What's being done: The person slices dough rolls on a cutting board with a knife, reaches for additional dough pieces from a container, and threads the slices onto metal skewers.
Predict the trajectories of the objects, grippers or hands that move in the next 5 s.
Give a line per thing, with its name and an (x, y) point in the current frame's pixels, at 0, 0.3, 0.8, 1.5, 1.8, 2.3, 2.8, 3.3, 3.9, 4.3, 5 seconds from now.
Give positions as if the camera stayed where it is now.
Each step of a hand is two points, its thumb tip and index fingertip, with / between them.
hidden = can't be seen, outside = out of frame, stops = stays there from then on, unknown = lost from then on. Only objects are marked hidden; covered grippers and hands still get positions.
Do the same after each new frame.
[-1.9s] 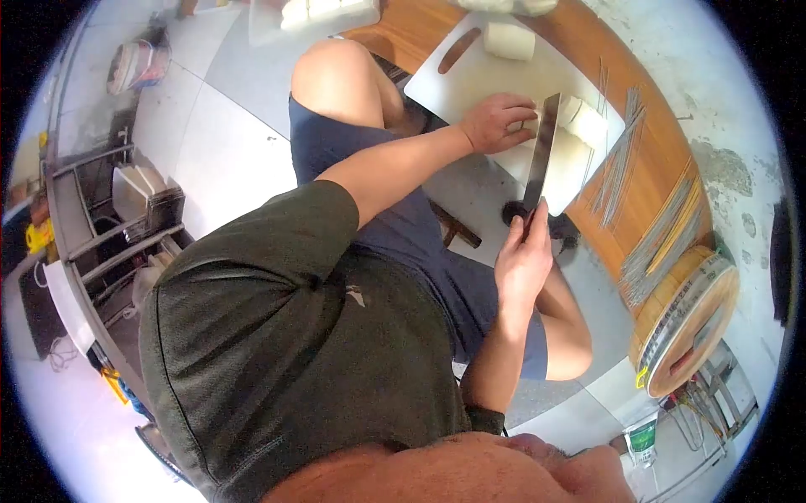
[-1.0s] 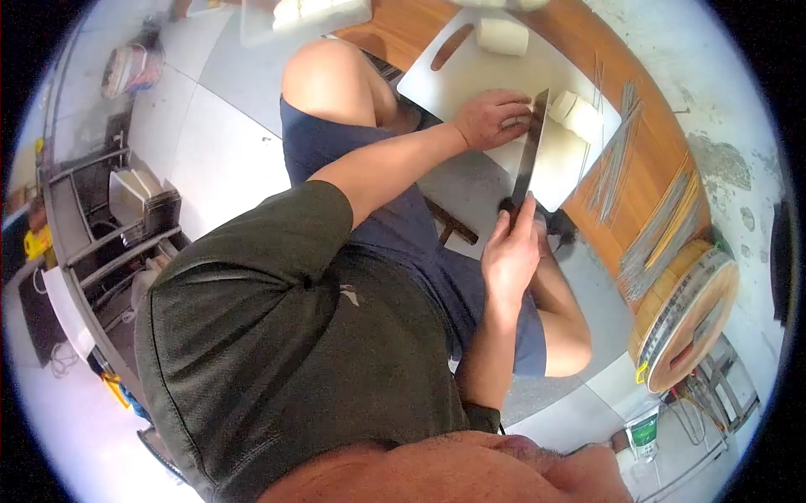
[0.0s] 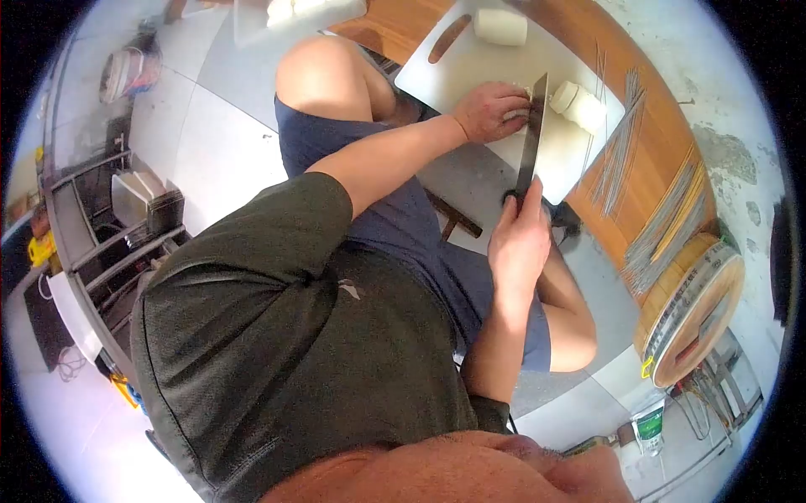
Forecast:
steel cleaver: (530, 147) (529, 157) (528, 143) (528, 145) (528, 129) (520, 168) (496, 157) (495, 156) (495, 157) (497, 138) (496, 146)
left hand: (522, 120)/(527, 106) (523, 120)/(527, 105) (522, 126)/(527, 112) (521, 123)/(525, 108) (523, 122)/(527, 107) (499, 109)/(500, 90) (496, 113)/(499, 99) stops
right hand: (514, 198)/(538, 176) (511, 210)/(535, 189) (516, 194)/(535, 174) (511, 194)/(532, 173) (517, 172)/(534, 156) (499, 223)/(523, 201) (478, 216)/(503, 192) (475, 214)/(500, 191) (475, 214)/(500, 190) (476, 193)/(501, 171) (475, 201)/(500, 180)

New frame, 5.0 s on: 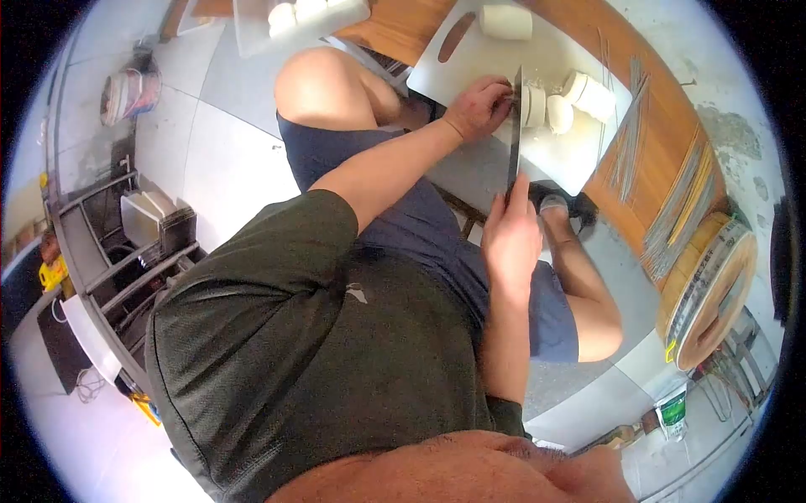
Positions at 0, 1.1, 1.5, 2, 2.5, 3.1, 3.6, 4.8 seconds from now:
steel cleaver: (515, 141) (515, 115) (512, 164) (570, 190) (569, 179) (571, 180) (575, 189) (575, 193)
white dough roll: (530, 107) (530, 107) (531, 109) (546, 110) (554, 112) (548, 114) (548, 100) (548, 58)
left hand: (508, 107)/(508, 93) (506, 107)/(507, 95) (508, 102)/(509, 88) (547, 132)/(543, 84) (555, 142)/(556, 93) (550, 134)/(552, 93) (547, 116)/(552, 81) (534, 33)/(528, 7)
right hand: (499, 198)/(522, 175) (499, 170)/(520, 149) (498, 219)/(521, 195) (556, 231)/(566, 222) (555, 230)/(572, 211) (556, 236)/(575, 215) (561, 237)/(578, 219) (559, 239)/(575, 223)

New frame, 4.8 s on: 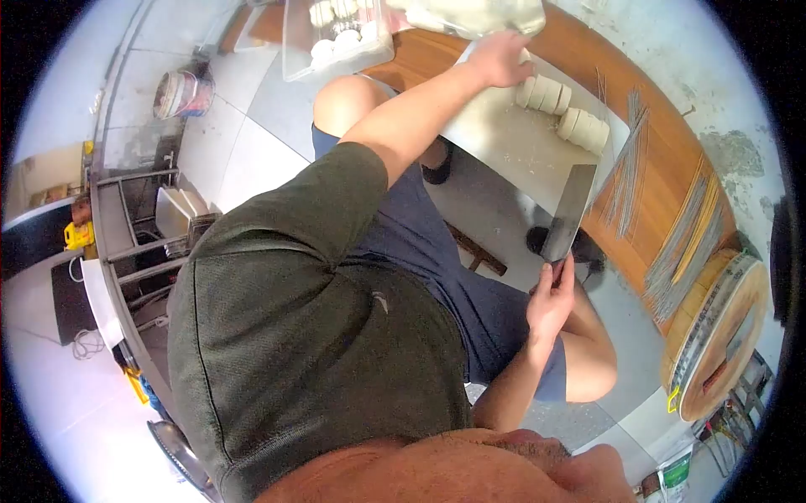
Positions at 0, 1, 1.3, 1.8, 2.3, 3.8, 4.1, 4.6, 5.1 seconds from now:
steel cleaver: (567, 223) (523, 178) (502, 162) (500, 162) (496, 162) (494, 161) (493, 163) (494, 162) (495, 156)
white dough roll: (518, 58) (499, 131) (492, 130) (493, 131) (491, 130) (498, 129) (503, 130) stops
left hand: (532, 73)/(527, 49) (489, 148)/(493, 109) (489, 140)/(489, 117) (490, 138)/(495, 121) (487, 125)/(491, 112) (490, 121)/(489, 114) stops
right hand: (549, 268)/(567, 253) (514, 236)/(530, 215) (497, 217)/(513, 195) (495, 217)/(511, 195) (490, 217)/(508, 195) (484, 215)/(504, 193) (485, 216)/(503, 192) (485, 215)/(505, 191) (486, 209)/(506, 188)

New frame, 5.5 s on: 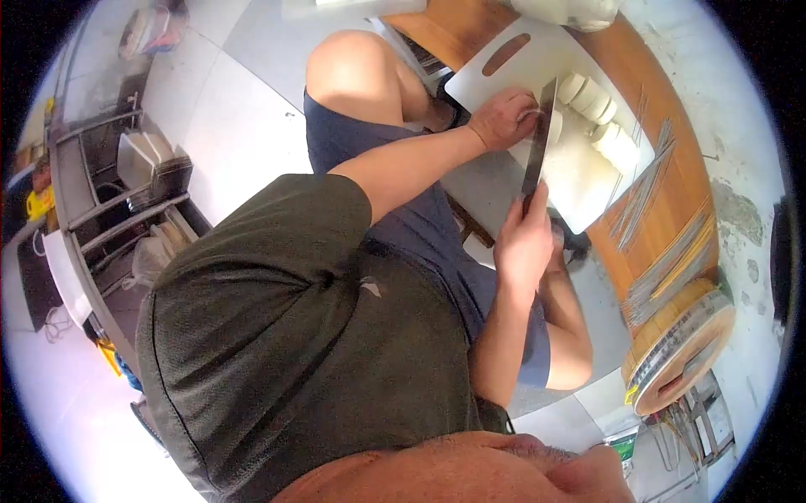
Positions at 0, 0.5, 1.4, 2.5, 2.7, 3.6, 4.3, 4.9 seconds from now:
steel cleaver: (538, 147) (535, 156) (539, 171) (549, 171) (549, 171) (545, 171) (549, 158) (552, 137)
right hand: (519, 203)/(543, 183) (517, 204)/(539, 188) (520, 224)/(544, 204) (530, 226)/(552, 206) (529, 226)/(551, 206) (524, 223)/(548, 204) (529, 209)/(551, 191) (539, 186)/(557, 170)

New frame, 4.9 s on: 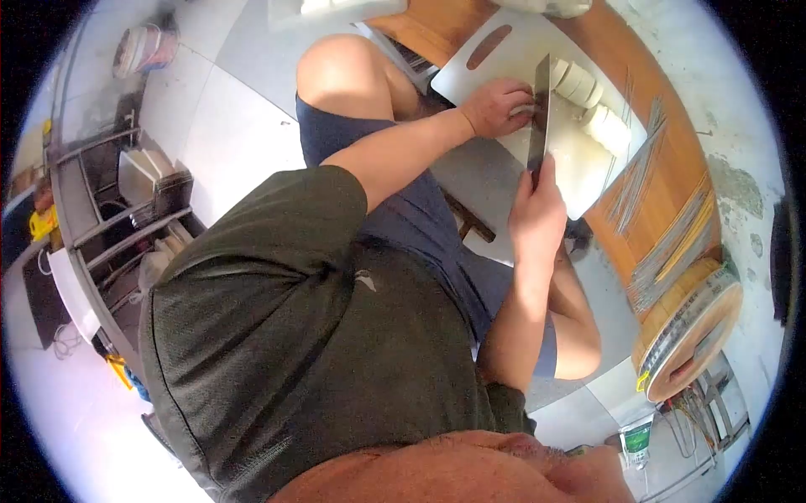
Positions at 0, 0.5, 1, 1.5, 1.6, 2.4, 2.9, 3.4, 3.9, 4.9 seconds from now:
steel cleaver: (538, 123) (534, 150) (534, 134) (531, 168) (534, 170) (506, 154) (505, 153) (503, 151) (503, 150) (506, 123)
left hand: (527, 116)/(531, 105) (528, 116)/(532, 103) (527, 121)/(530, 107) (530, 116)/(532, 98) (528, 114)/(530, 94) (504, 107)/(505, 93) (498, 97)/(497, 86) (503, 105)/(503, 96) stops
right hand: (529, 173)/(546, 155) (522, 200)/(541, 185) (522, 183)/(539, 168) (520, 216)/(539, 198) (519, 222)/(541, 204) (488, 210)/(510, 187) (489, 209)/(510, 190) (486, 204)/(509, 183) (485, 204)/(508, 181) (490, 173)/(509, 157)

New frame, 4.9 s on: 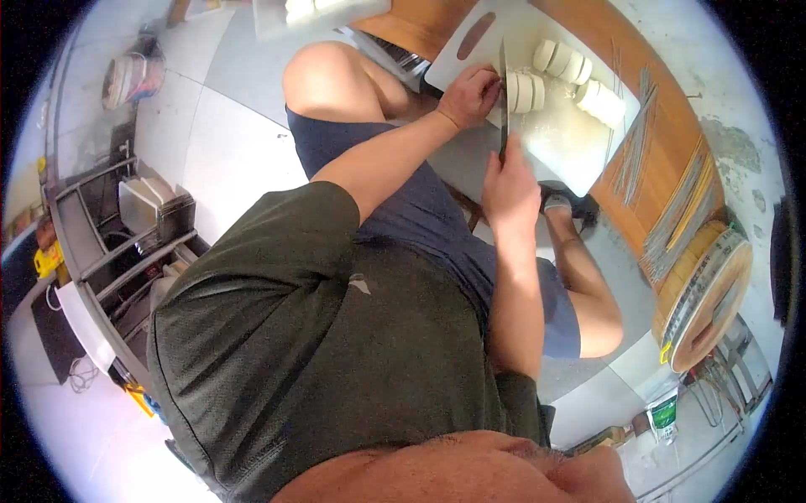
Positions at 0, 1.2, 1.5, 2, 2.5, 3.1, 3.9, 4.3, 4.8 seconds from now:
steel cleaver: (504, 107) (556, 108) (654, 193) (661, 194) (663, 181) stops
thin metal skewers: (636, 138) (636, 138) (636, 138) (636, 138) (636, 138) (637, 132) (640, 126) (640, 126) (660, 146)
left hand: (498, 88)/(497, 79) (498, 89)/(496, 73) (520, 112)/(511, 62) (497, 114)/(511, 67) (531, 121)/(530, 68) (539, 106)/(534, 64) (536, 101)/(538, 62) (537, 105)/(536, 63) (545, 106)/(531, 61)
right hand: (495, 157)/(512, 140) (541, 162)/(558, 143) (642, 222)/(639, 219) (653, 211)/(649, 210) (655, 210)/(660, 215) (608, 150)/(631, 156) (629, 145)/(637, 155) (635, 148)/(638, 157) (651, 170)/(646, 173)

